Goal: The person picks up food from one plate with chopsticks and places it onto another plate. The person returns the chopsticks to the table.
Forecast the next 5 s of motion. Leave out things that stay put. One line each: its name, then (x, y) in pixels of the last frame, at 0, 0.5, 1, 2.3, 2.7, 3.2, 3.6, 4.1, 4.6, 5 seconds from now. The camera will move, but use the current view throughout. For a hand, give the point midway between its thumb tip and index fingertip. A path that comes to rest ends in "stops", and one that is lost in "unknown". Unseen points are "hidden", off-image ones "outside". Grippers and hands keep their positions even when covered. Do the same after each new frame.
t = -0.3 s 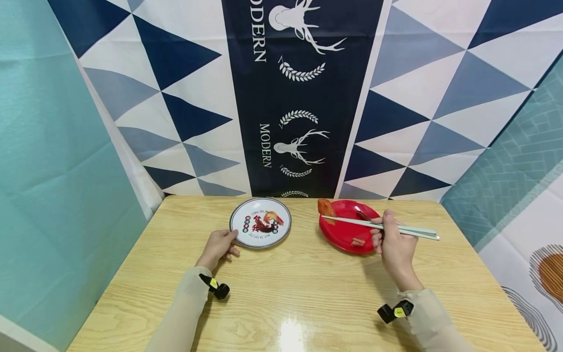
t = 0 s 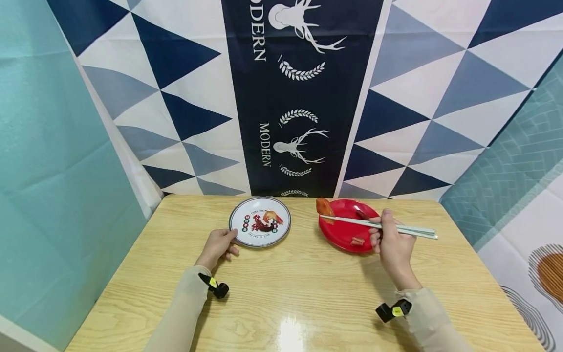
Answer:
pale green chopsticks: (379, 226) (377, 226) (375, 225) (364, 224) (362, 223) (359, 223) (357, 223) (354, 222) (351, 222) (348, 223)
orange-brown chicken wing: (325, 209) (323, 210) (321, 210) (312, 209) (309, 208) (307, 208) (306, 209) (305, 209) (301, 211) (300, 212)
right hand: (387, 214) (385, 214) (383, 214) (373, 212) (371, 212) (368, 212) (366, 212) (363, 211) (360, 212) (358, 212)

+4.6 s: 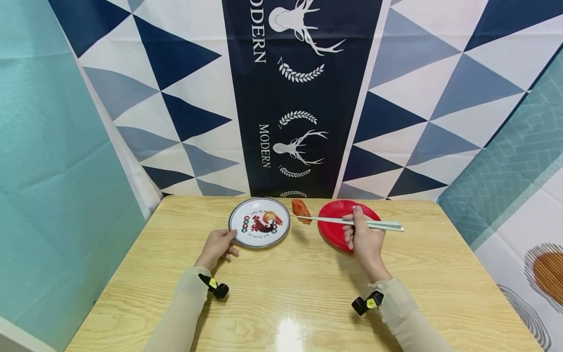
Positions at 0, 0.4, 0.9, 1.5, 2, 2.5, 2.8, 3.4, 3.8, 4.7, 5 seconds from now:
pale green chopsticks: (350, 222) (347, 223) (345, 224) (342, 226) (338, 225) (334, 226) (334, 225) (330, 224) (327, 225) (323, 225) (322, 223)
orange-brown chicken wing: (301, 211) (299, 212) (297, 215) (295, 216) (293, 217) (290, 217) (290, 217) (287, 218) (285, 218) (283, 222) (282, 222)
right hand: (359, 212) (357, 212) (354, 214) (351, 215) (348, 215) (344, 216) (344, 215) (338, 216) (337, 215) (331, 215) (329, 215)

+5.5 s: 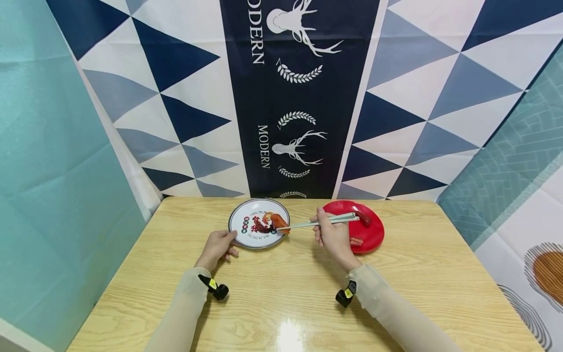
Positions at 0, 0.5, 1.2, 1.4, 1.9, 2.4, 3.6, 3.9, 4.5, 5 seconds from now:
pale green chopsticks: (318, 224) (314, 223) (313, 222) (312, 222) (310, 222) (310, 222) (323, 223) (328, 225) (343, 227) (373, 233)
right hand: (324, 214) (320, 214) (318, 214) (318, 213) (315, 213) (315, 213) (330, 214) (336, 216) (349, 222) (377, 229)

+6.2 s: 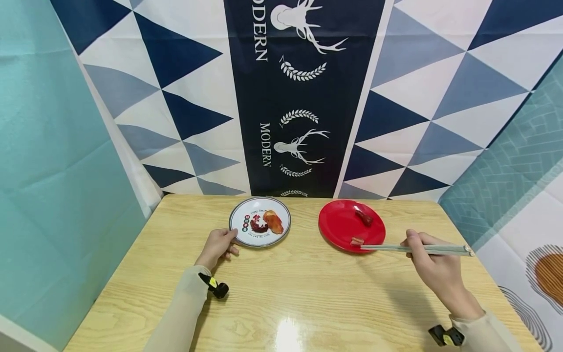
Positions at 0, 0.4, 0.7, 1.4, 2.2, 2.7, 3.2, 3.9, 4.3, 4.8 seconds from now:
pale green chopsticks: (415, 249) (425, 256) (424, 255) (420, 256) (409, 256) (399, 254) (391, 252) (381, 242) (377, 241) (381, 244)
right hand: (415, 243) (425, 249) (422, 249) (418, 250) (406, 250) (397, 250) (386, 248) (381, 242) (376, 241) (381, 242)

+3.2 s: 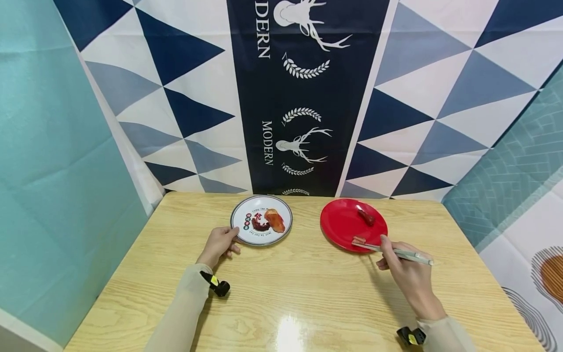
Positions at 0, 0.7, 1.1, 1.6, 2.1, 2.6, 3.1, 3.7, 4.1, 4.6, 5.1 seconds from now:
pale green chopsticks: (393, 252) (383, 242) (380, 241) (384, 243) (385, 244) (388, 242) (391, 241) (394, 239) stops
small pink striped meat piece: (359, 241) (353, 235) (350, 234) (354, 234) (353, 233) (355, 230) (358, 226) (358, 222) stops
right hand: (389, 248) (383, 241) (378, 240) (383, 242) (386, 244) (388, 241) (391, 238) (392, 234) (395, 234) stops

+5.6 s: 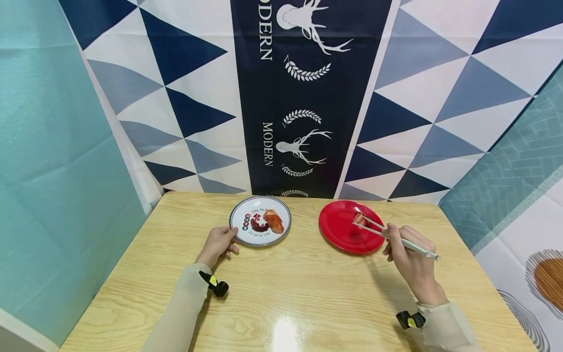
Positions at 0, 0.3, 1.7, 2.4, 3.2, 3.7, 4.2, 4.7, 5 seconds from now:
pale green chopsticks: (396, 239) (394, 239) (389, 236) (379, 232) (375, 230) (370, 228) (366, 226) (363, 226) (361, 226)
small pink striped meat piece: (359, 219) (357, 219) (351, 216) (342, 213) (336, 211) (330, 208) (327, 207) (324, 206) (321, 206)
right hand: (395, 232) (394, 232) (388, 229) (380, 226) (375, 224) (369, 221) (366, 220) (364, 219) (361, 218)

